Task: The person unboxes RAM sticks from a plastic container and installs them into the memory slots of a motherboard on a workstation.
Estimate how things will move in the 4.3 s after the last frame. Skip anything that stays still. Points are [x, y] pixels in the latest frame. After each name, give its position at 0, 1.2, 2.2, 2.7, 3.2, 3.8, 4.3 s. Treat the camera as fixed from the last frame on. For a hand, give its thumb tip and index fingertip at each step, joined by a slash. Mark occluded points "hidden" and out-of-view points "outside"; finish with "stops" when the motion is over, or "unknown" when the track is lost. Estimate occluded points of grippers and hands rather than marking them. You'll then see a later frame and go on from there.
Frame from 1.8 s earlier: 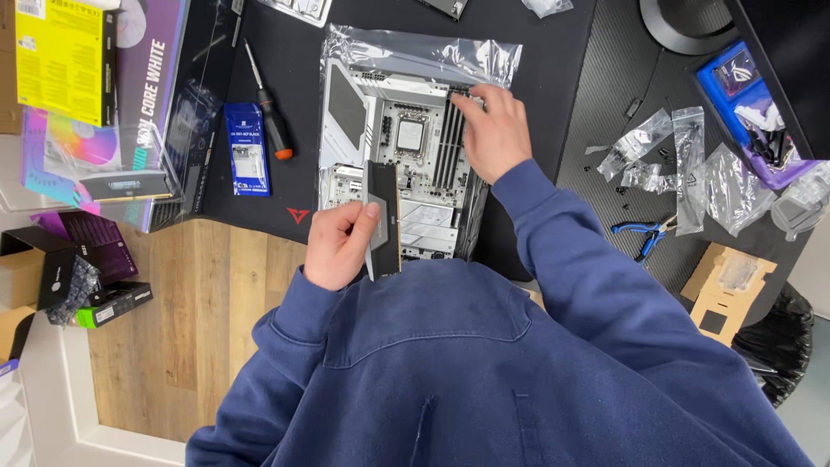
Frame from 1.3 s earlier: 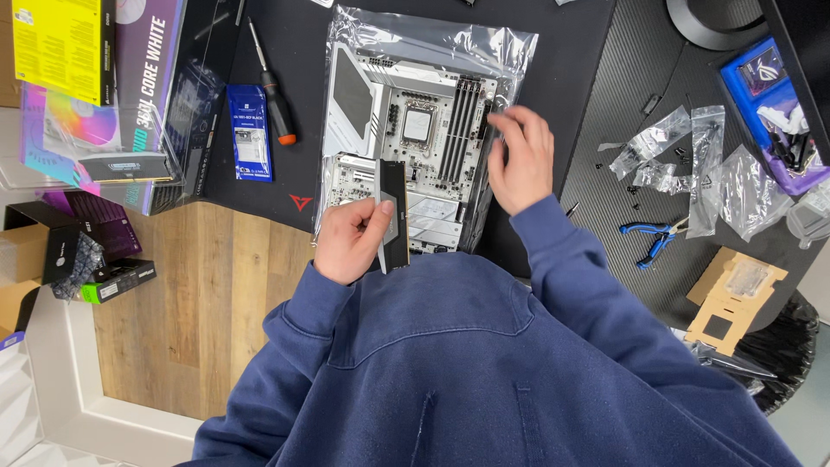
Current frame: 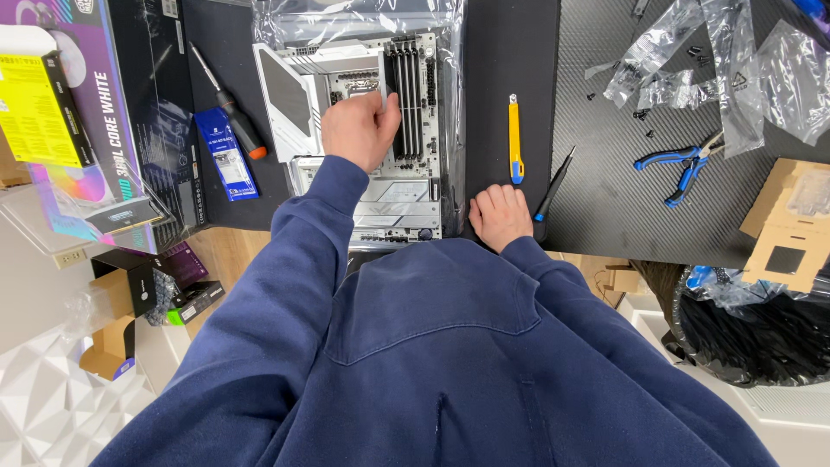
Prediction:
black and silver RAM stick: [385, 93] [388, 88] [388, 88] [389, 88] [402, 104] stops
left hand: [393, 98]/[373, 130] [399, 98]/[381, 126] [402, 98]/[383, 125] [406, 102]/[381, 131] [303, 238]/[302, 254] [125, 233]/[93, 223] [118, 242]/[89, 227]
right hand: [472, 201]/[483, 206] [472, 201]/[483, 209] [473, 202]/[484, 209] [473, 200]/[483, 208] [472, 204]/[483, 208] [250, 236]/[239, 233] [163, 213]/[168, 213]

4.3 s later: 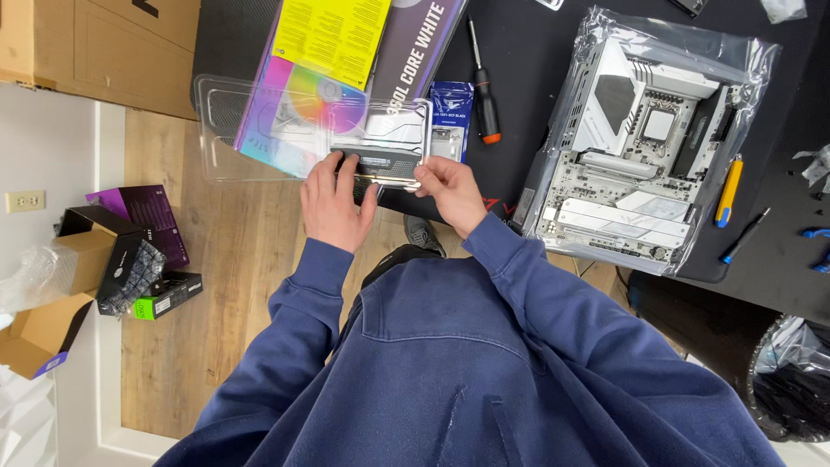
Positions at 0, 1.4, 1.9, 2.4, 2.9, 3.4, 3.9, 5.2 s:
black and silver RAM stick: [379, 165] [499, 141] [500, 72] [491, 64] [500, 59] stops
clear plastic clamshell RAM container: [376, 144] [514, 119] [510, 52] [507, 46] [524, 40] stops
left hand: [371, 186]/[354, 159] [452, 132]/[451, 123] [474, 40]/[462, 38] [475, 45]/[455, 42] [586, 122]/[593, 111] [732, 96]/[714, 44] [752, 107]/[708, 60] [742, 113]/[756, 13]
right hand: [417, 169]/[413, 171] [575, 221]/[551, 212] [624, 247]/[595, 238] [653, 260]/[621, 254] [740, 240]/[736, 234] [708, 177]/[730, 170] [702, 174]/[724, 171] [703, 177]/[743, 171]

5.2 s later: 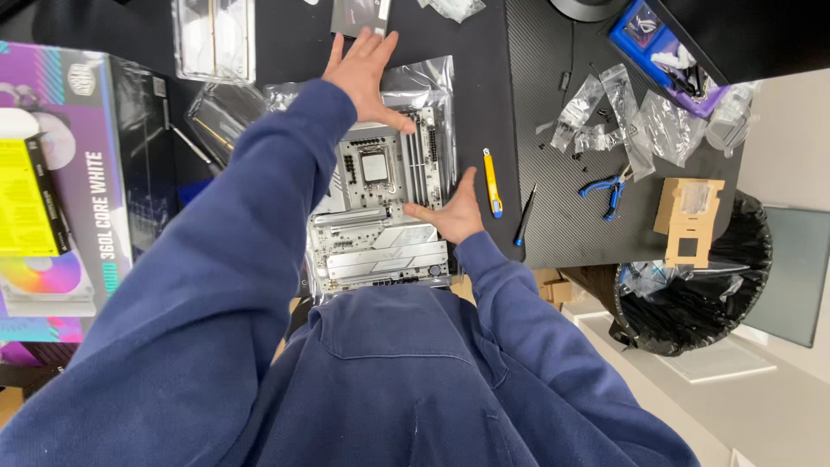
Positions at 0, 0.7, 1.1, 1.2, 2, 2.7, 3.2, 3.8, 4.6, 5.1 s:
black and silver RAM stick: [231, 140] [231, 140] [231, 140] [220, 142] [211, 188] [247, 301] [240, 309] [222, 316] [291, 318] [272, 314]
clear plastic clamshell RAM container: [226, 117] [226, 117] [224, 126] [212, 131] [178, 173] [207, 280] [198, 289] [185, 289] [18, 367] [72, 311]
left hand: [406, 145]/[390, 46] [203, 352]/[212, 358] [169, 393]/[182, 396] [168, 383]/[179, 386] [150, 216]/[161, 232] [173, 351]/[183, 353] [152, 360]/[150, 392] [166, 355]/[178, 355] outside [47, 376]/outside
right hand: [405, 208]/[469, 173] [253, 121]/[248, 99] [248, 146]/[209, 93] [188, 109]/[195, 99] [7, 187]/outside [279, 324]/[262, 315] [293, 323]/[271, 321] [207, 394]/[186, 381] [262, 391]/[262, 388] [246, 382]/[247, 378]

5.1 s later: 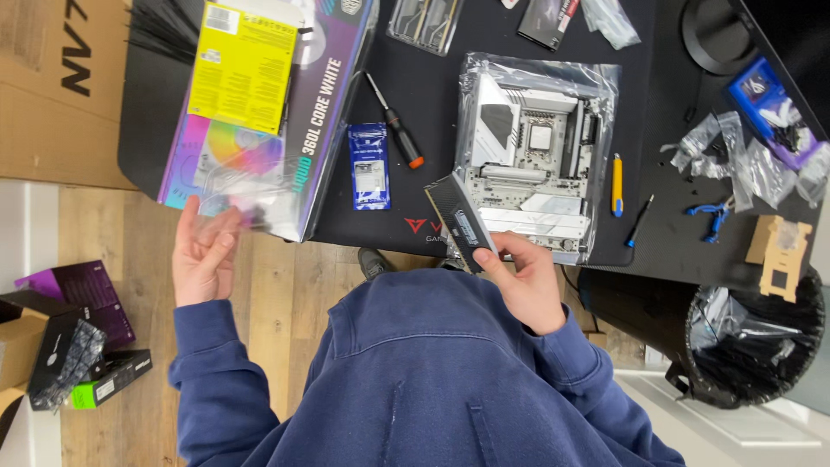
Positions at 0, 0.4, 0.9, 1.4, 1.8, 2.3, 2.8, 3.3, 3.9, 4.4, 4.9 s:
black and silver RAM stick: [460, 222] [448, 224] [430, 231] [434, 237] [450, 275] [564, 261] [579, 175] [602, 143] [600, 145] [585, 141] [566, 140]
clear plastic clamshell RAM container: [253, 192] [243, 179] [229, 177] [233, 168] [252, 163] stops
left hand: [233, 236]/[190, 198] [243, 238]/[199, 181] [298, 180]/[280, 146] [295, 175]/[273, 141] [432, 266]/[431, 229] [560, 277]/[531, 272] [576, 172]/[561, 193] [606, 152]/[590, 164] [600, 159]/[590, 168] [583, 138]/[572, 158] [562, 134]/[556, 156]
right hand: [476, 250]/[476, 247] [463, 252]/[460, 246] [443, 262]/[445, 263] [446, 263]/[448, 263] [469, 280]/[469, 272] [573, 263]/[577, 261] [680, 209]/[680, 206] [627, 247]/[623, 257] [635, 248]/[650, 256] stops

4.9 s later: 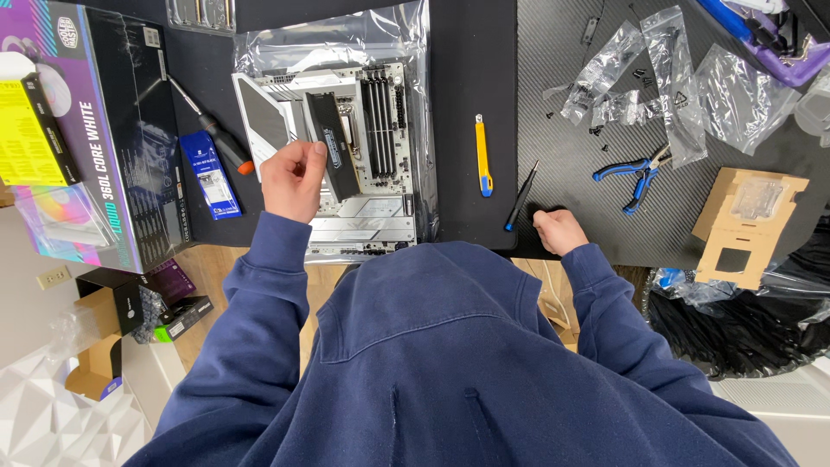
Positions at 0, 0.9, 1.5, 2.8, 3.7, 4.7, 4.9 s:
black and silver RAM stick: [331, 145] [403, 198] [347, 252] [223, 346] [265, 351] [295, 349] [291, 339]
left hand: [316, 143]/[322, 168] [379, 206]/[386, 208] [327, 246]/[328, 284] [213, 333]/[225, 360] [260, 327]/[262, 351] [265, 335]/[285, 362] [254, 328]/[279, 354]
right hand: [535, 222]/[544, 234] [425, 224]/[429, 240] [371, 288]/[366, 263] [231, 376]/[239, 379] [267, 390]/[269, 389] [274, 354]/[273, 362] [254, 351]/[255, 364]

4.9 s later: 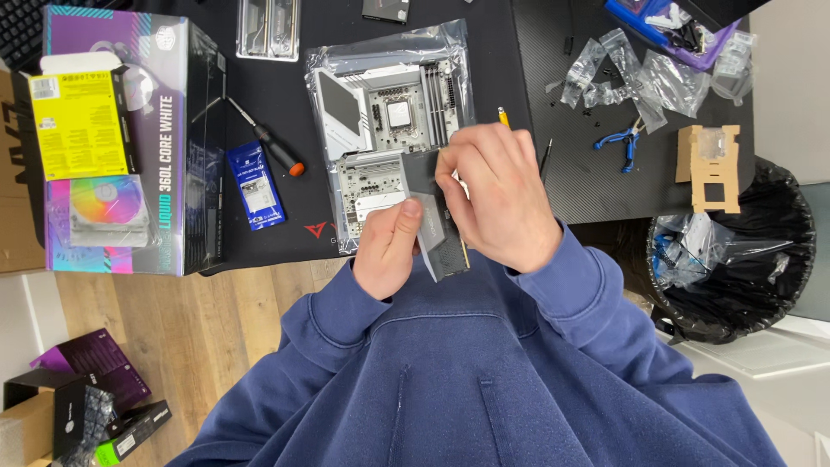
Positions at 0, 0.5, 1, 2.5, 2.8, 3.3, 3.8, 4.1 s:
black and silver RAM stick: [436, 215] [473, 222] [529, 203] [440, 199] [357, 174] [412, 94] [422, 89] [415, 97]
left hand: [408, 200]/[414, 246] [455, 210]/[432, 242] [526, 183]/[500, 215] [429, 186]/[402, 216] [350, 166]/[339, 204] [417, 84]/[394, 116] [433, 90]/[415, 117] [428, 100]/[410, 126]
right hand: [448, 171]/[453, 177] [698, 192]/[691, 199] [728, 284]/[717, 286] [573, 87]/[576, 79] [526, 193]/[512, 195] [522, 143]/[524, 148] [544, 149]/[551, 155] [546, 168]/[553, 171]

